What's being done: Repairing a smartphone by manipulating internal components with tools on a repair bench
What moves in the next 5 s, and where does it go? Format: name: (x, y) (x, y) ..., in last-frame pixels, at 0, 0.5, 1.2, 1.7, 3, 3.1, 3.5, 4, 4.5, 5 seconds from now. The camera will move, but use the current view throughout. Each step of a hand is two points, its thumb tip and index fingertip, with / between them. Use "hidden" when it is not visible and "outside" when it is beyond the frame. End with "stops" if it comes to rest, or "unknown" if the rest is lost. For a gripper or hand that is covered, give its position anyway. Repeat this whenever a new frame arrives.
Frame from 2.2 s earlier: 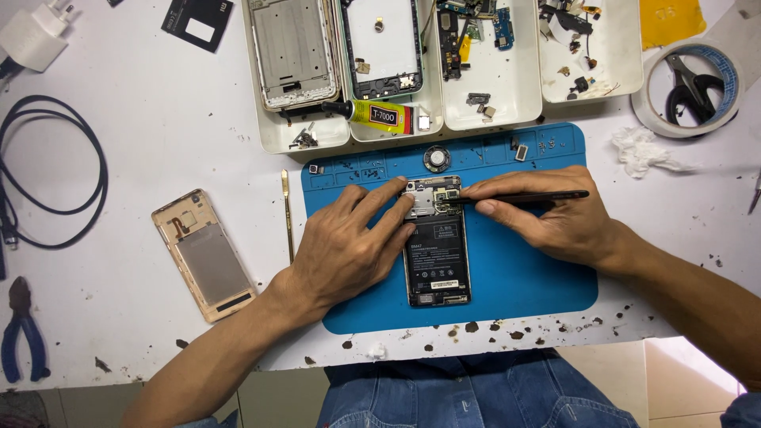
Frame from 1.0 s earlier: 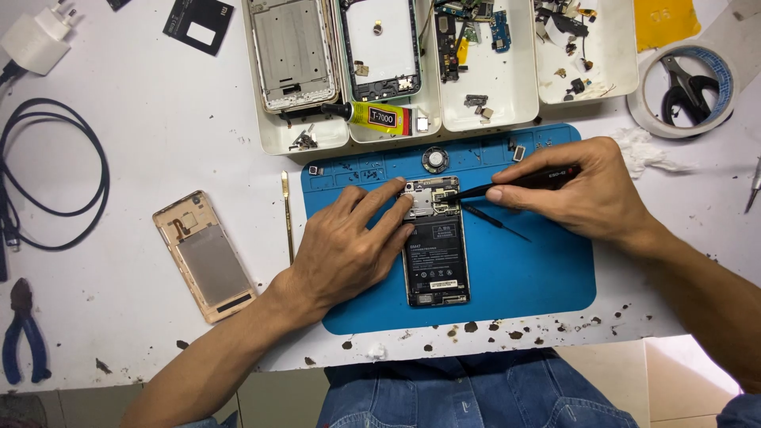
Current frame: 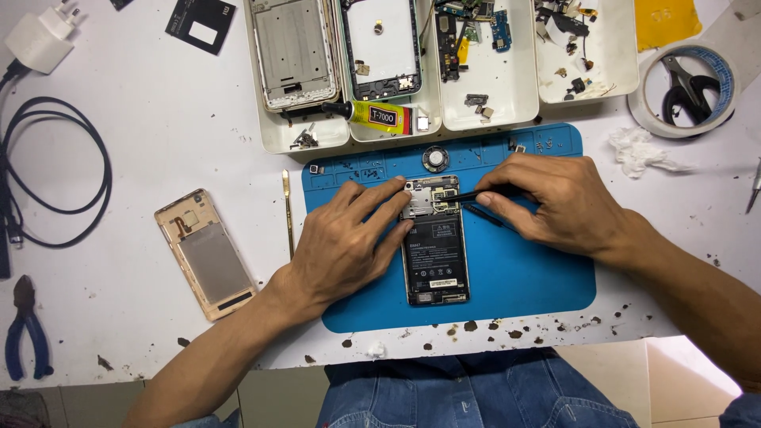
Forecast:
opened smartphone with exposed black battery: (434, 241) (434, 241) (434, 241) (434, 241) (434, 241) (434, 241) (434, 241) (434, 243) (434, 242) (417, 233)
black ESD tweezers: (511, 190) (516, 192) (522, 215) (497, 242) (510, 234) (523, 228) (556, 177) (520, 211) (543, 193) (547, 172)
left hand: (411, 222)/(406, 194) (409, 222)/(405, 197) (408, 222)/(404, 196) (408, 223)/(404, 197) (409, 217)/(408, 195) (399, 208)/(406, 192) (395, 224)/(444, 209) (437, 247)/(462, 238) (372, 252)/(450, 215) (379, 263)/(413, 200)
right hand: (477, 200)/(478, 188) (482, 202)/(484, 188) (498, 207)/(476, 207) (486, 237)/(474, 232) (490, 239)/(483, 224) (497, 238)/(488, 218) (553, 178)/(537, 174) (504, 226)/(504, 209) (517, 208)/(513, 195) (524, 190)/(514, 167)

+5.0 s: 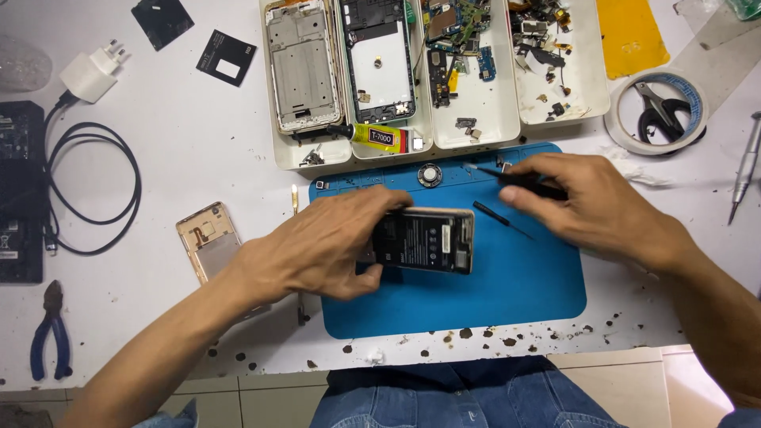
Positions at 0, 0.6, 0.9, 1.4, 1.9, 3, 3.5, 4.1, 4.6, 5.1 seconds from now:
opened smartphone with exposed black battery: (411, 239) (383, 240) (378, 240) (383, 240) (401, 252) stops
black ESD tweezers: (531, 184) (521, 194) (521, 207) (498, 232) (490, 241) (462, 222) (463, 223) (464, 216) stops
left hand: (376, 267)/(407, 208) (367, 305)/(352, 209) (376, 307)/(342, 213) (384, 306)/(352, 222) (409, 314)/(373, 237) (399, 323)/(411, 251) (400, 313)/(406, 250) (402, 314)/(410, 257) stops
right hand: (510, 201)/(502, 181) (523, 208)/(525, 189) (517, 224)/(515, 209) (495, 250)/(483, 211) (481, 258)/(468, 211) (439, 256)/(451, 221) (440, 260)/(451, 221) (444, 240)/(447, 220) stops

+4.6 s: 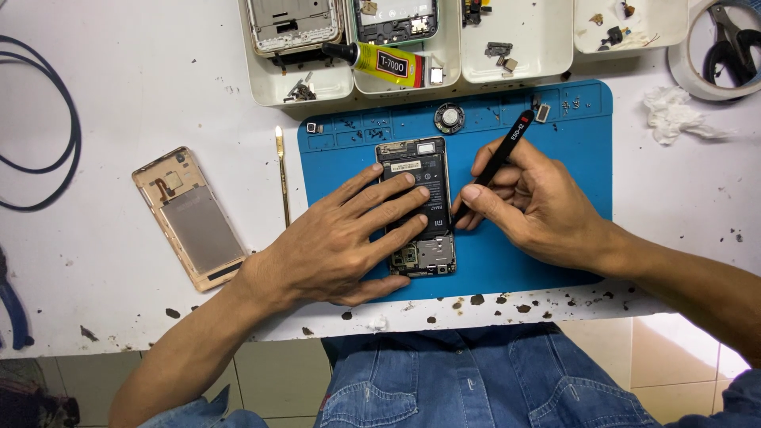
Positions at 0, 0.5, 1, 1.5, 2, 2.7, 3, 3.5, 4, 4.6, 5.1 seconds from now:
black ESD tweezers: (492, 169) (494, 168) (493, 168) (495, 166) (503, 176) (470, 199) (463, 174) (461, 173) (462, 173) (461, 174) (468, 187)
right hand: (467, 195)/(473, 176) (465, 197)/(472, 174) (464, 196)/(473, 177) (467, 193)/(475, 175) (470, 206)/(480, 182) (444, 223)/(446, 205) (440, 202)/(446, 183) (439, 201)/(444, 178) (439, 201)/(444, 178) (438, 201)/(446, 177) (439, 217)/(443, 193)

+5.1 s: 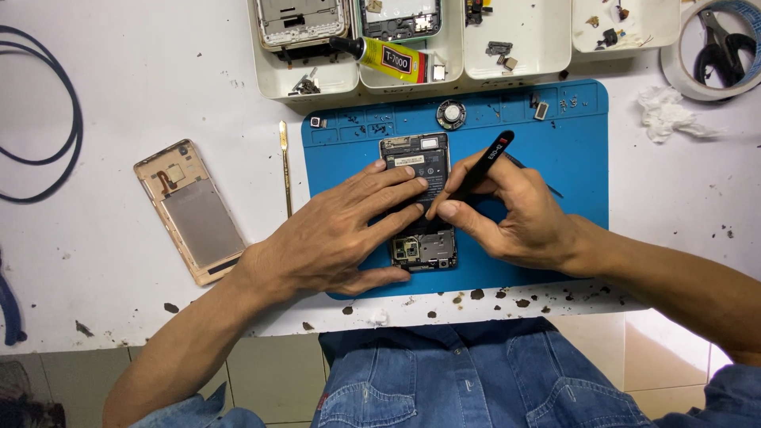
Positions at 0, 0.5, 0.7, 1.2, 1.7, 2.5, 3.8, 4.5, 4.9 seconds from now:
opened smartphone with exposed black battery: (419, 202) (419, 202) (419, 202) (419, 202) (419, 202) (421, 202) (420, 202) (435, 211) (432, 210)
black ESD tweezers: (470, 182) (476, 231) (471, 240) (548, 257) (545, 280) (557, 269) (591, 277) (593, 230) (607, 203)
left hand: (410, 279)/(421, 208) (410, 281)/(421, 209) (411, 281)/(421, 208) (412, 280)/(423, 206) (415, 280)/(429, 219) (431, 275)/(460, 236) (444, 234)/(443, 227) (437, 223)/(458, 227) (448, 221)/(463, 213)
right hand: (441, 211)/(445, 187) (442, 252)/(456, 233) (447, 253)/(448, 241) (513, 281)/(528, 255) (501, 273)/(509, 267) (519, 267)/(526, 257) (560, 271)/(556, 263) (538, 254)/(552, 232) (538, 228)/(561, 200)

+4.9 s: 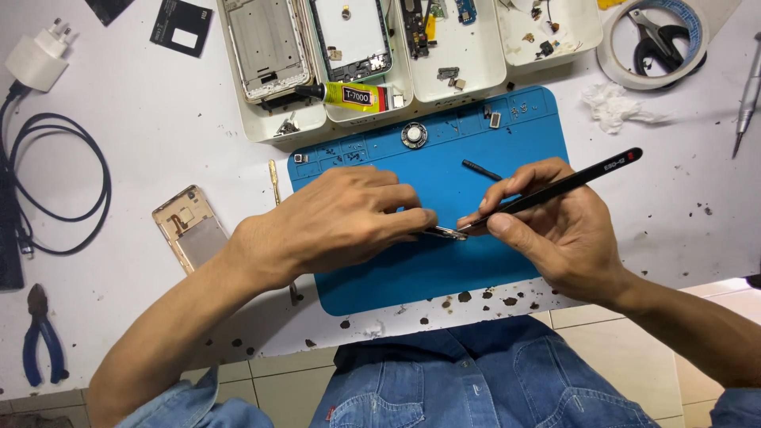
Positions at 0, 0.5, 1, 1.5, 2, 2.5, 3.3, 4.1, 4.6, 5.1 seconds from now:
opened smartphone with exposed black battery: (402, 219) (397, 193) (394, 194) (393, 190) stops
black ESD tweezers: (549, 191) (552, 137) (538, 172) (542, 195) (533, 130) (527, 124) (556, 144) (536, 122) (560, 113) (559, 113)
left hand: (414, 226)/(427, 218) (410, 203)/(428, 185) (407, 207)/(390, 192) (408, 203)/(381, 193) (407, 200)/(414, 169) (401, 180)/(424, 182) stops
right hand: (495, 223)/(509, 195) (480, 176)/(488, 150) (480, 192)/(499, 175) (476, 193)/(487, 197) (474, 170)/(486, 149) (475, 167)/(483, 142) (484, 176)/(501, 154) (479, 167)/(485, 145) (493, 154)/(508, 129) (495, 155)/(507, 132)

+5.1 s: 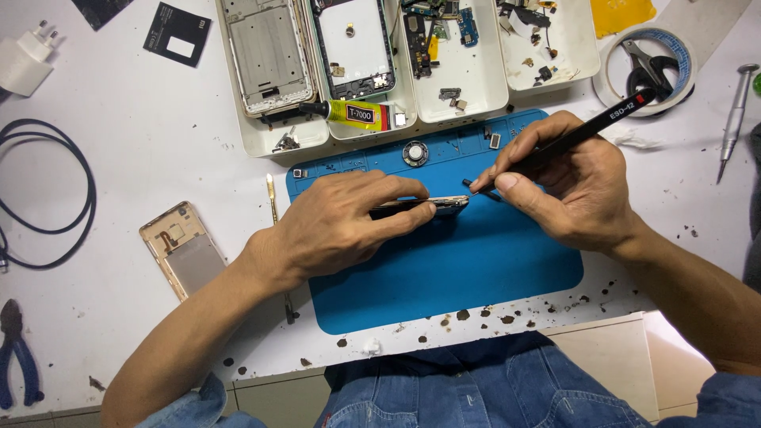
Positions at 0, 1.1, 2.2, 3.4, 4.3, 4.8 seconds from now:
opened smartphone with exposed black battery: (401, 208) (401, 210) (399, 209) (395, 192) stops
black ESD tweezers: (564, 143) (558, 163) (525, 137) (581, 113) (560, 111) (538, 127)
left hand: (405, 208)/(432, 208) (410, 212)/(431, 210) (406, 205)/(430, 206) (413, 224)/(421, 165) (411, 221)/(414, 169) (408, 220)/(411, 172)
right hand: (499, 181)/(512, 158) (490, 195)/(504, 173) (479, 180)/(480, 157) (518, 146)/(530, 123) (514, 152)/(516, 141) (492, 172)/(495, 159)

